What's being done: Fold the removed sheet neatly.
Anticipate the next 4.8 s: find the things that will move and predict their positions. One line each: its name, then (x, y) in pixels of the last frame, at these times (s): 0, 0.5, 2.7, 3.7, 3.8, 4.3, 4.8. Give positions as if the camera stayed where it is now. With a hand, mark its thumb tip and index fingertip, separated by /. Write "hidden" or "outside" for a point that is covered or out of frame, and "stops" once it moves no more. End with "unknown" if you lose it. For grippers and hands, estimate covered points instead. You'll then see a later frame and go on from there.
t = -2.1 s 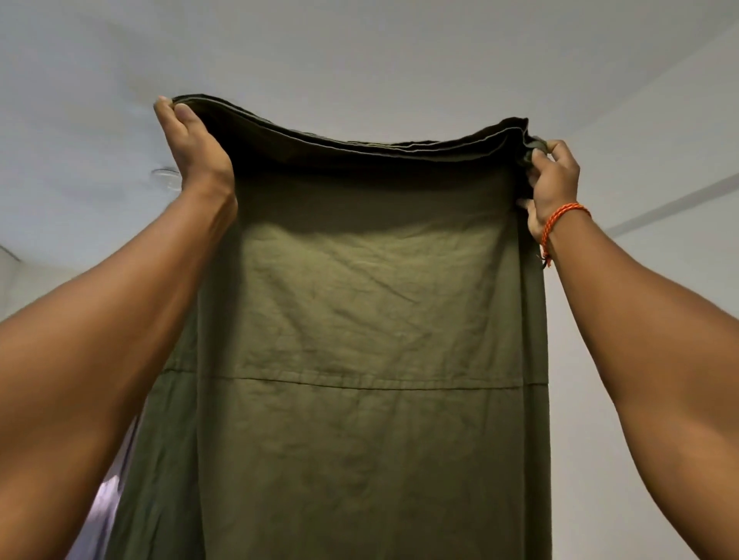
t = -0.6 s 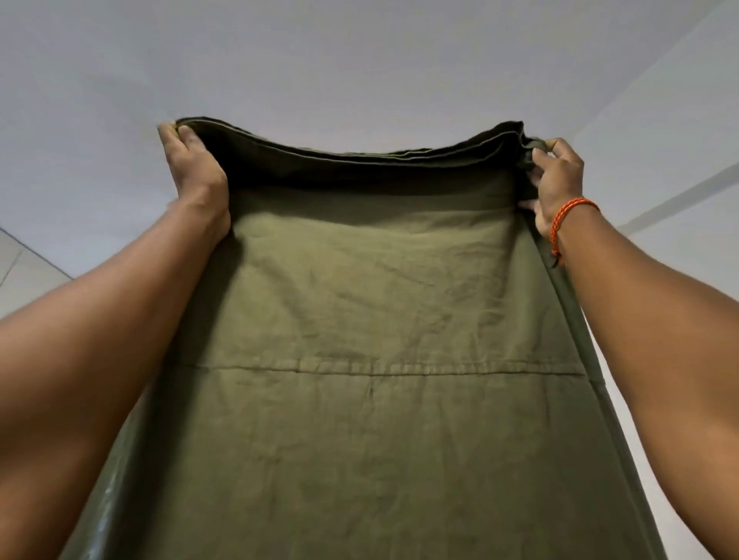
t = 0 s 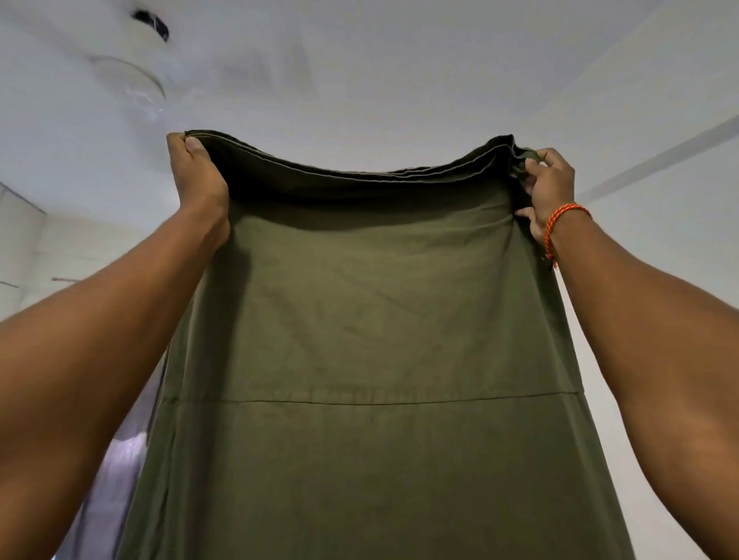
olive green sheet: (369, 358) (339, 423) outside outside outside outside outside
left hand: (188, 143)/(203, 149) (219, 269)/(230, 270) unknown
right hand: (524, 168)/(519, 167) (441, 279)/(436, 279) unknown

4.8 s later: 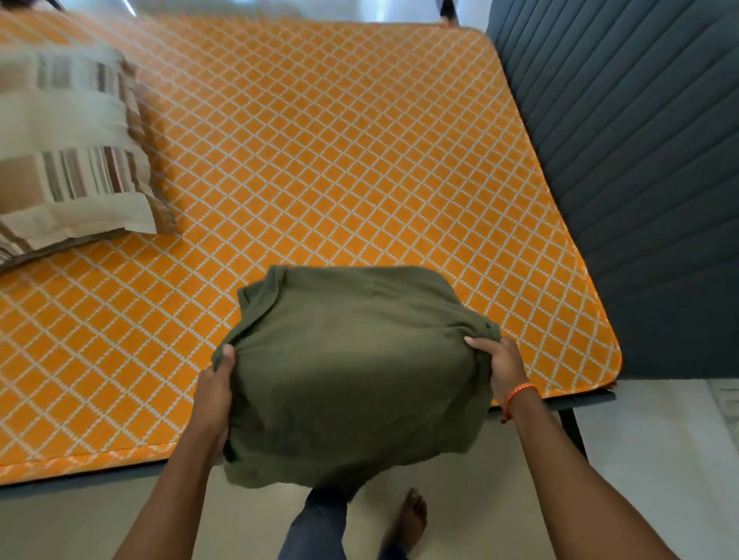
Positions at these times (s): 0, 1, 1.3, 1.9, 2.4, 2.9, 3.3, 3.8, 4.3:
olive green sheet: (356, 372) outside outside (353, 325) (363, 304) (354, 312) (355, 303) (349, 316) (343, 303)

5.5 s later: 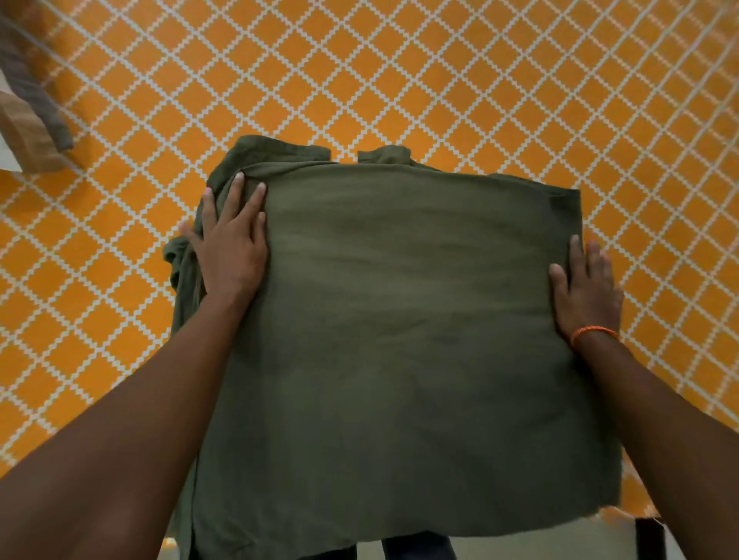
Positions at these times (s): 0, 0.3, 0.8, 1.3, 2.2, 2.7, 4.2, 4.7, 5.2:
olive green sheet: (398, 346) (393, 354) (383, 355) (397, 376) (378, 357) (377, 359) (440, 253) (400, 400) (391, 372)
left hand: (259, 215)/(258, 186) (365, 340)/(358, 297) (260, 394)/(246, 352) (301, 494)/(284, 455) (262, 377)/(217, 342) (267, 341)/(228, 339) (172, 331)/(213, 314) (216, 375)/(223, 369) (201, 333)/(185, 329)
right hand: (559, 265)/(581, 242) (452, 334)/(469, 297) (569, 410)/(590, 387) (408, 476)/(416, 436) (429, 382)/(445, 345) (477, 352)/(557, 333) (617, 389)/(626, 329) (574, 389)/(567, 373) (561, 358)/(598, 342)

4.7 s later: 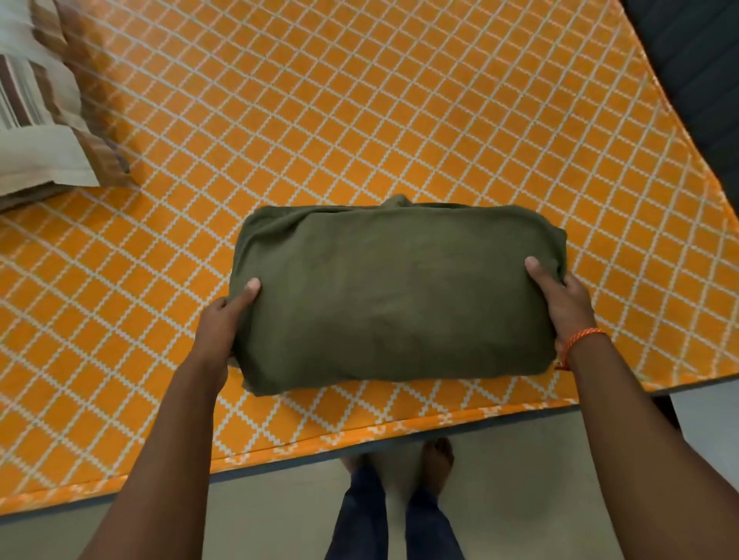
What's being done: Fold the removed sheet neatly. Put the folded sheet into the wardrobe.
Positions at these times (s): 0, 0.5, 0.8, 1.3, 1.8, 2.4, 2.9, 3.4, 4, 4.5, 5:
olive green sheet: (398, 294) (391, 287) (388, 285) (386, 289) (390, 295) (392, 299) (388, 303) (389, 307) (387, 306) (402, 310) (411, 357)
left hand: (259, 280)/(262, 295) (243, 269)/(229, 273) (321, 248)/(321, 215) (318, 242)/(297, 214) (291, 214)/(284, 231) (327, 216)/(305, 240) (403, 230)/(392, 230) (371, 258)/(368, 235) (273, 266)/(261, 245) (303, 298)/(285, 306) (233, 361)/(231, 369)
right hand: (526, 261)/(528, 266) (524, 260)/(551, 245) (353, 263)/(351, 231) (430, 237)/(441, 216) (513, 240)/(520, 266) (481, 239)/(490, 258) (403, 232)/(400, 240) (384, 262)/(398, 241) (505, 273)/(520, 255) (499, 298)/(518, 304) (570, 309)/(573, 309)

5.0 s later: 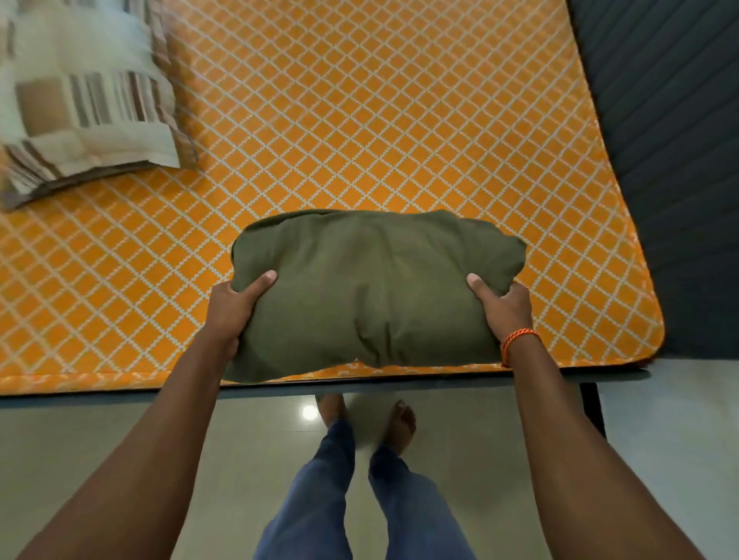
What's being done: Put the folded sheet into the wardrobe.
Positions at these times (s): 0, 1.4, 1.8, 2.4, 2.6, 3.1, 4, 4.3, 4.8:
olive green sheet: (375, 292) outside outside outside outside outside outside outside outside
left hand: (275, 276)/(271, 284) outside outside outside outside outside outside outside outside
right hand: (470, 277)/(478, 281) outside/(34, 315) outside outside outside outside outside outside outside

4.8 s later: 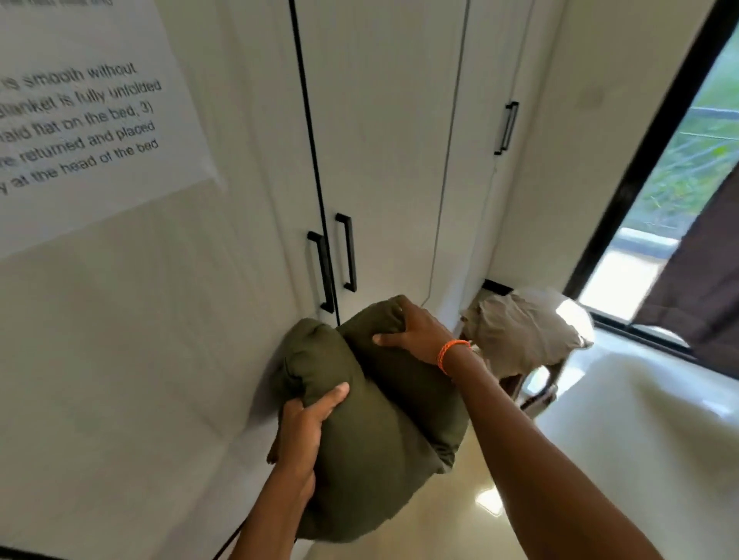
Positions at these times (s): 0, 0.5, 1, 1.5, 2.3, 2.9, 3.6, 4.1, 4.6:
olive green sheet: (369, 416) (387, 386) (491, 419) (596, 401) (425, 186) (345, 109) (308, 173) stops
white wardrobe door with black handle: (381, 150) (389, 162) (455, 170) (475, 104) stops
left hand: (347, 381)/(333, 381) (369, 359)/(360, 359) (475, 381)/(464, 376) (567, 366)/(535, 358) (375, 170)/(360, 184) (276, 102)/(249, 119) (314, 151)/(298, 161) (314, 160)/(297, 166) (387, 199)/(376, 180)
right hand: (373, 341)/(386, 314) (359, 320)/(356, 280) (472, 349)/(473, 308) (597, 336)/(597, 315) (451, 136)/(454, 133) (371, 46)/(376, 47) (330, 137)/(324, 134) (349, 139)/(349, 144) (400, 198)/(399, 194)

